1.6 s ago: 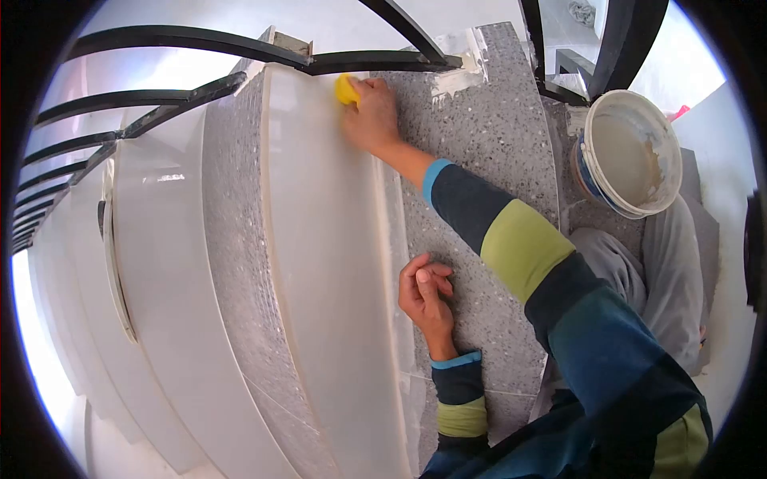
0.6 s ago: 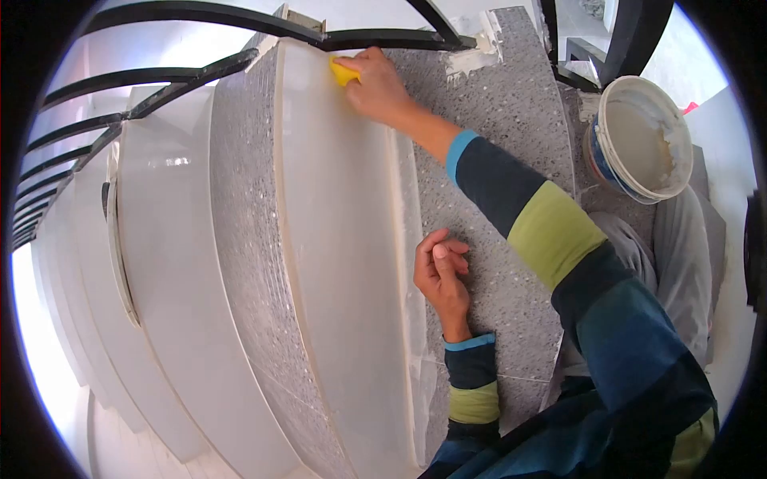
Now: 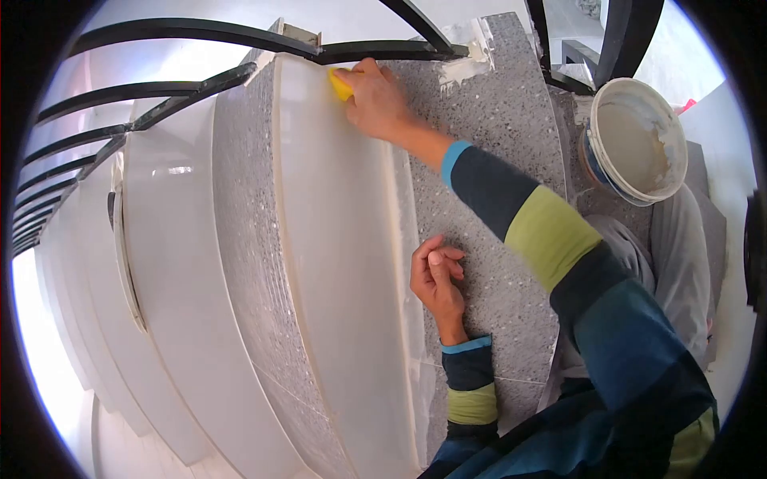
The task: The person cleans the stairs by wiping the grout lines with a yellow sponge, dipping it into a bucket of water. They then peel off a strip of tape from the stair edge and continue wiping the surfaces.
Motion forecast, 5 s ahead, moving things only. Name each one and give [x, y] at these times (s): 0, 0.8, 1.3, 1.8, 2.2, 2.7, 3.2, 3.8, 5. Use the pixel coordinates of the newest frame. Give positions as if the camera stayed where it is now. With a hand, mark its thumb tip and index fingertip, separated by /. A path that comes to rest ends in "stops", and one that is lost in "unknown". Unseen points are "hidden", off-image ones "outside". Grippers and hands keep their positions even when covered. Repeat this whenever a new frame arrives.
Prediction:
yellow sponge: [340, 84] [340, 87] [341, 79] [340, 81] [342, 92] [311, 114] [319, 135] [325, 124] [312, 126]
right hand: [352, 98]/[334, 70] [346, 99]/[334, 66] [339, 92]/[338, 64] [342, 93]/[332, 63] [344, 97]/[326, 71] [318, 116]/[294, 89] [327, 137]/[299, 105] [330, 148]/[311, 109] [311, 136]/[317, 93]

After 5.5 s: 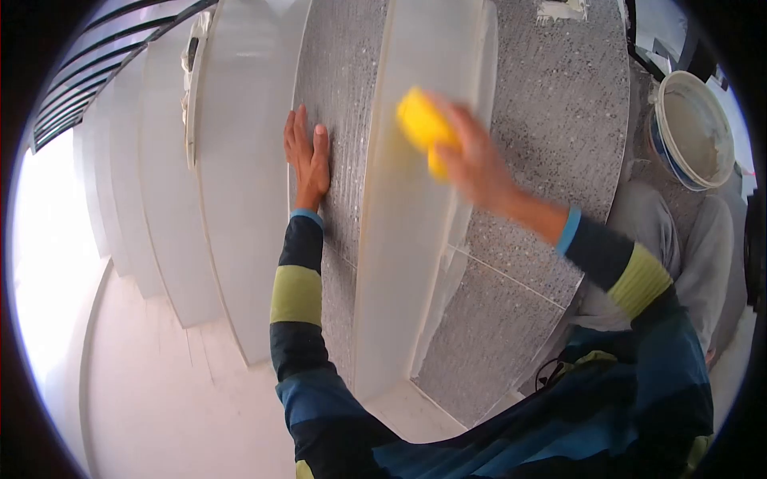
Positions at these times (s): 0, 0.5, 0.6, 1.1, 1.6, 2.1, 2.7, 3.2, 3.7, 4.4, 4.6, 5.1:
yellow sponge: [425, 126] [393, 141] [399, 171] [392, 192] [389, 149] [409, 51] [419, 112] [395, 130] [395, 258] [424, 82] [420, 87] outside
right hand: [435, 152]/[422, 104] [405, 164]/[389, 119] [414, 173]/[392, 133] [408, 192]/[387, 152] [398, 172]/[382, 127] [410, 62]/[408, 20] [427, 133]/[418, 85] [398, 151]/[389, 101] [413, 259]/[389, 223] [415, 86]/[426, 51] [407, 84]/[435, 48] outside

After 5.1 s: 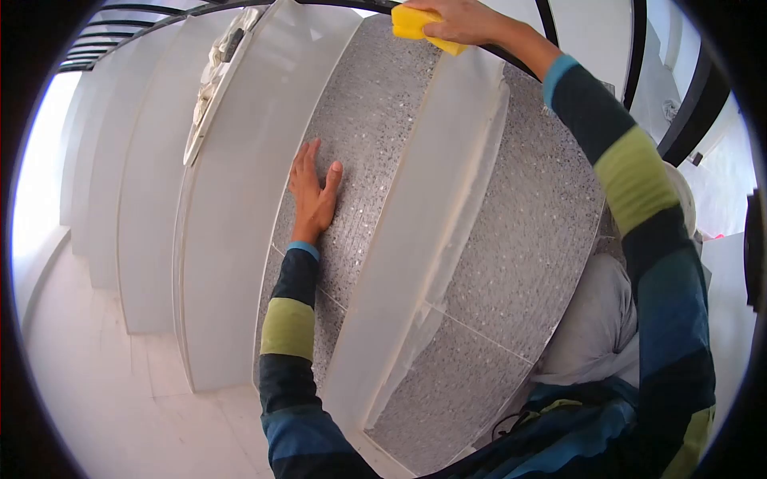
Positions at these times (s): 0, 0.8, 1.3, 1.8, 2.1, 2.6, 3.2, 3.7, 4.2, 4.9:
yellow sponge: [422, 26] [348, 297] [465, 46] [436, 174] [445, 72] [437, 190] [392, 320] [417, 210] [657, 207] [641, 199]
left hand: [339, 161]/[316, 138] [340, 165]/[322, 140] [339, 160]/[321, 139] [339, 162]/[321, 139] [338, 160]/[320, 140] [339, 161]/[320, 139] [341, 161]/[319, 139] [337, 161]/[318, 138] [329, 159]/[306, 138] [589, 372]/[595, 352]
right hand: [430, 30]/[419, 11] [375, 274]/[364, 245] [467, 39]/[482, 27] [439, 176]/[440, 131] [444, 68]/[467, 48] [436, 196]/[442, 156] [402, 310]/[400, 265] [407, 235]/[422, 187] [656, 216]/[655, 191] [641, 209]/[643, 196]

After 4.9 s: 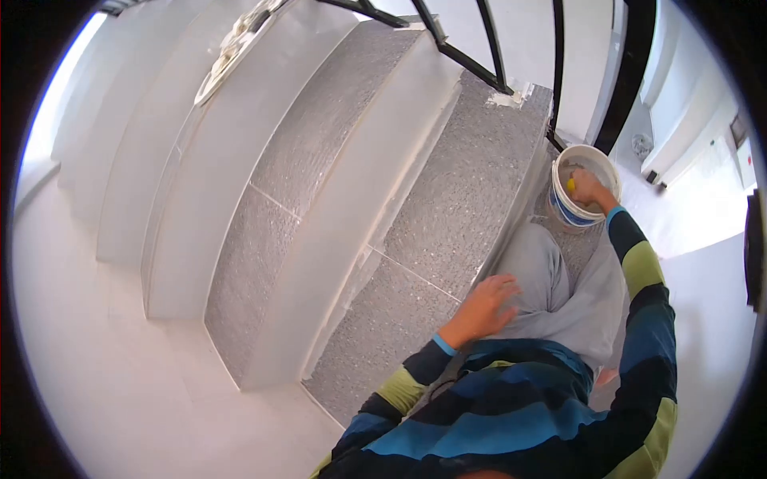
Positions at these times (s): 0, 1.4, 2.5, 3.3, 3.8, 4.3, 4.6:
yellow sponge: [572, 184] [575, 180] [544, 120] [256, 281] [244, 262] [263, 156] [247, 215]
left hand: [514, 307]/[519, 287] [242, 254]/[232, 238] [499, 321]/[505, 307] [486, 307]/[490, 288] stops
right hand: [571, 192]/[575, 182] [574, 178]/[570, 171] [546, 133]/[537, 98] [253, 238]/[240, 225] [245, 242]/[235, 238] [273, 167]/[277, 159] [262, 219]/[244, 203]

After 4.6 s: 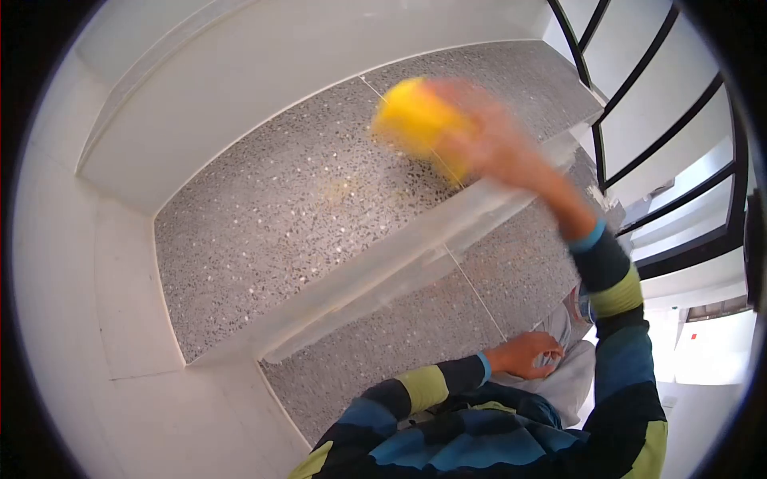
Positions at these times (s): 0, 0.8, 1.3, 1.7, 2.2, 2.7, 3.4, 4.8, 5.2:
yellow sponge: [422, 123] [577, 245] [590, 129] [460, 215] [553, 162] [542, 173] [507, 194] [487, 227] [457, 240]
left hand: [549, 367]/[559, 353] [543, 363]/[549, 351] [377, 130]/[357, 88] [371, 135]/[339, 90] [365, 134]/[343, 93] stops
right hand: [446, 151]/[432, 105] [604, 255]/[579, 220] [592, 135]/[602, 121] [474, 235]/[474, 203] [551, 167]/[572, 165] [539, 182]/[553, 167] [499, 207]/[518, 178] [474, 242]/[503, 209] [441, 260]/[473, 220]

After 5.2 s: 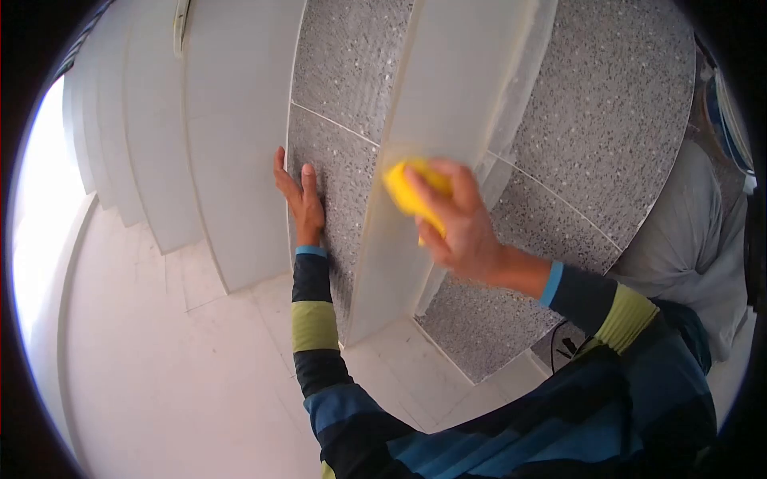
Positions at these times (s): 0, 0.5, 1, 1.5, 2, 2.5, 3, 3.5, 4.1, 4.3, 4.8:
yellow sponge: [416, 192] [427, 157] [423, 155] [426, 156] [447, 156] [376, 252] [440, 60] outside hidden hidden hidden
right hand: [422, 216]/[410, 165] [429, 189]/[414, 139] [432, 185]/[405, 153] [437, 179]/[409, 149] [449, 181]/[424, 148] [394, 267]/[362, 232] [426, 91]/[456, 32] outside unknown

